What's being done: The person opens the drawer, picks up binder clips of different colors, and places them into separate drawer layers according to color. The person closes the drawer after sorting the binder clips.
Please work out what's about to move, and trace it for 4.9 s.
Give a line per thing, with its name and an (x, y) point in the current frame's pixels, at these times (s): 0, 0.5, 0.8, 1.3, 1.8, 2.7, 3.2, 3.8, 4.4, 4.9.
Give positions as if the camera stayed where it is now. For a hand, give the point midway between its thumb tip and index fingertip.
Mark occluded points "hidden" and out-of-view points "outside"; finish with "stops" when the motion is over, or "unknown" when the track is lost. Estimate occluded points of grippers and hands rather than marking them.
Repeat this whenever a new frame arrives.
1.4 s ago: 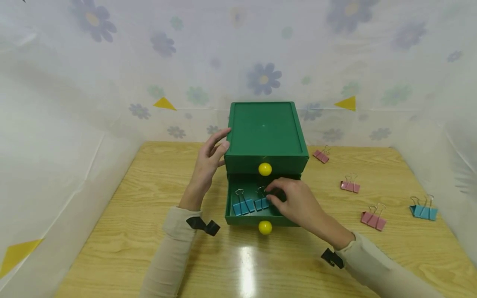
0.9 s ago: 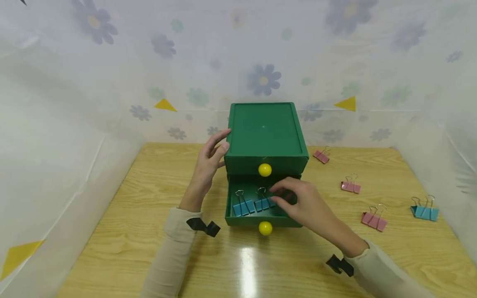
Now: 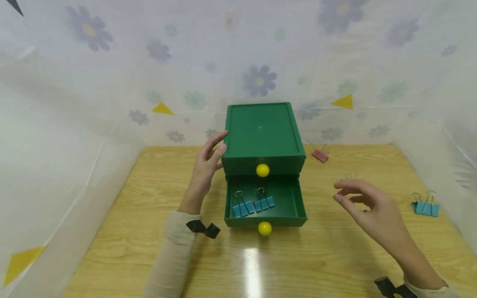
large blue binder clip: (426, 208) (426, 208) (426, 208) (426, 208) (426, 208) (425, 208) (423, 208) (423, 205) (415, 194) (406, 185)
right hand: (339, 193) (381, 189) (399, 187) (424, 182) (441, 186) (430, 197) (423, 205) (420, 203) (416, 188) (411, 182)

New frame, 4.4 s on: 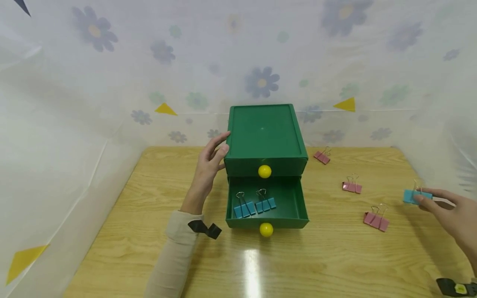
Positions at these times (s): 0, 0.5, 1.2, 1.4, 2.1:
large blue binder clip: (417, 197) (408, 187) (395, 183) (388, 183) (364, 186)
right hand: (418, 191) (413, 185) (403, 183) (396, 184) (375, 188)

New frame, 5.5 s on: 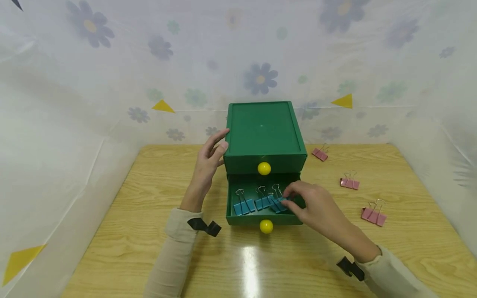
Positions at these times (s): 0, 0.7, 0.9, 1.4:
right hand: (284, 202) (286, 198) (289, 198) (297, 216)

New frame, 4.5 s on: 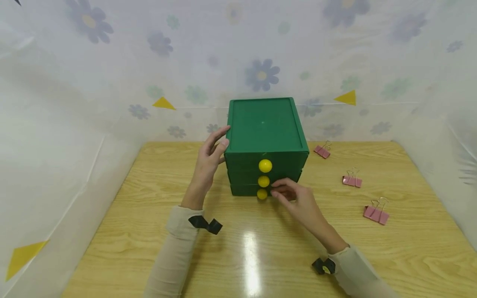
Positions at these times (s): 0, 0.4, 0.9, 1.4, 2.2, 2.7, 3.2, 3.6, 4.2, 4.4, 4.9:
green drawer with yellow knob: (263, 190) (263, 190) (263, 190) (263, 199) (264, 211) (264, 215) stops
right hand: (274, 192) (268, 197) (265, 195) (265, 208) (266, 238) (266, 244) (267, 246) (281, 235) (318, 215) (335, 212) (383, 205)

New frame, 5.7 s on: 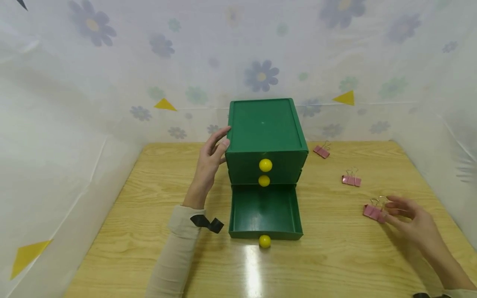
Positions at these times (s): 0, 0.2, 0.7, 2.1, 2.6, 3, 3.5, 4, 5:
large pink binder clip: (375, 213) (376, 213) (375, 213) (363, 198) (349, 197) (335, 199) (313, 201) (296, 205) (258, 213)
right hand: (385, 206) (382, 212) (379, 214) (371, 200) (356, 199) (342, 201) (321, 202) (303, 205) (266, 211)

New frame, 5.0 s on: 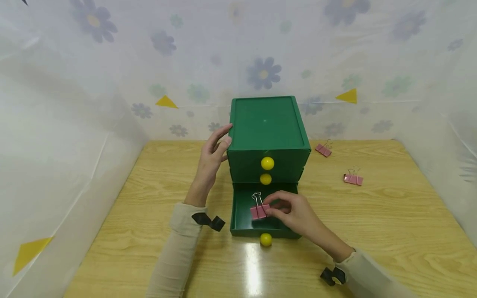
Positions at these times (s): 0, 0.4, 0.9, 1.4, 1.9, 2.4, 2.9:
large pink binder clip: (260, 211) (252, 213) (248, 216) stops
right hand: (268, 209) (260, 210) (255, 212) (254, 214) (256, 210) (268, 200) (292, 185)

